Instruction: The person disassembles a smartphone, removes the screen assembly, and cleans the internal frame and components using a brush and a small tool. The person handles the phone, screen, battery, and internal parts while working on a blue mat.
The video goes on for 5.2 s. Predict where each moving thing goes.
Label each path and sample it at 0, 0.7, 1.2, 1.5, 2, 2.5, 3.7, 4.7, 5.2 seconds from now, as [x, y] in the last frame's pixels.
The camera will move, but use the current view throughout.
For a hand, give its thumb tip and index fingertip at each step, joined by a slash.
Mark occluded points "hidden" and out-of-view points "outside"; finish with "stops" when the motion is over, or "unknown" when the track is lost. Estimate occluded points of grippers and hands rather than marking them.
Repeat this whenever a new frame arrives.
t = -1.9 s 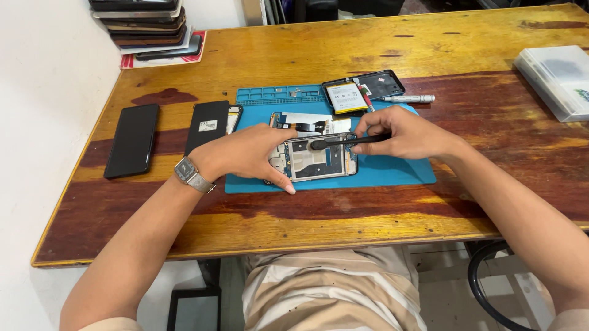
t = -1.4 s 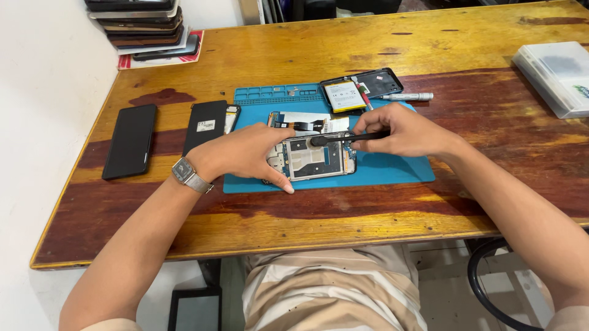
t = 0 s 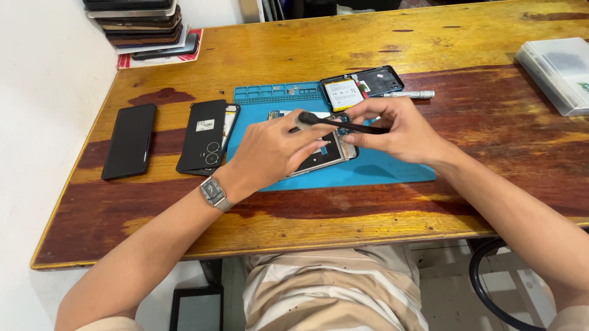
left hand: [323, 147]/[334, 127] [321, 145]/[341, 121] [321, 145]/[345, 121] [321, 144]/[342, 121] [326, 148]/[329, 118] [324, 148]/[330, 122] [318, 151]/[332, 129] [323, 148]/[315, 113] [309, 133]/[300, 130]

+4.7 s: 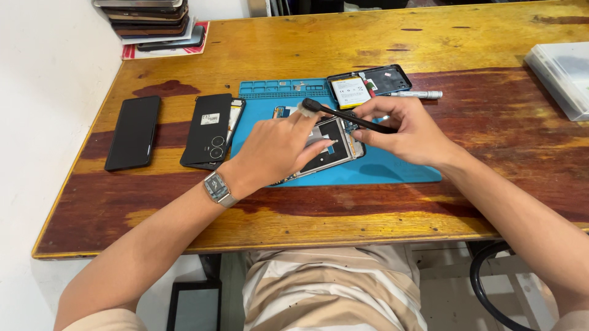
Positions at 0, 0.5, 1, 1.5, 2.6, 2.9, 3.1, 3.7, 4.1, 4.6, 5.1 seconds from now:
black cleaning brush: [350, 118] [348, 121] [349, 127] [347, 130] [346, 121] [340, 113] [343, 108] [368, 121] [354, 115] [349, 115] [349, 123]
left hand: [328, 146]/[322, 111] [315, 131]/[306, 127] [313, 134]/[316, 128] [318, 136]/[315, 125] [326, 187]/[319, 116] [324, 177]/[329, 115] [324, 175]/[348, 124] [331, 175]/[356, 132] [325, 172]/[347, 122] [315, 178]/[306, 108] [297, 158]/[289, 127]
right hand: [357, 136]/[351, 121] [357, 138]/[351, 124] [359, 143]/[353, 122] [359, 145]/[353, 123] [357, 138]/[351, 124] [359, 131]/[351, 121] [362, 122]/[355, 121] [388, 135]/[364, 118] [361, 141]/[356, 125] [358, 134]/[358, 127] [358, 143]/[361, 132]

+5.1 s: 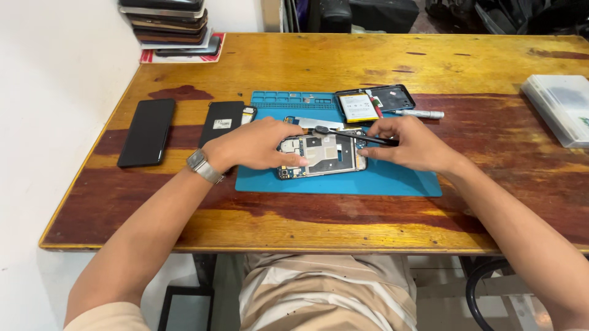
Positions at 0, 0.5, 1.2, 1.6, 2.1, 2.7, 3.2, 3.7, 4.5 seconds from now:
black cleaning brush: [356, 136] [355, 158] [361, 159] [357, 161] [357, 143] [356, 151] [367, 146] [363, 139] [354, 154]
right hand: [364, 155]/[367, 145] [367, 164]/[377, 162] [370, 167]/[391, 162] [364, 169]/[391, 162] [363, 153]/[388, 151] [362, 160]/[379, 156] [375, 155]/[392, 149] [369, 148]/[389, 141] [358, 162]/[383, 162]

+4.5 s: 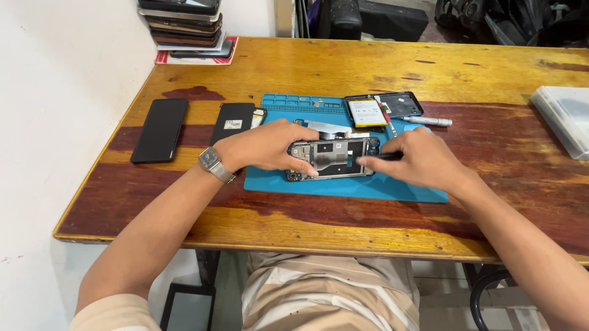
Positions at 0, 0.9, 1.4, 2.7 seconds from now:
black cleaning brush: [361, 158] [354, 168] [355, 169] [359, 172]
right hand: [365, 166]/[389, 168] [359, 176]/[392, 168] [361, 177]/[385, 169] [369, 180]/[384, 164]

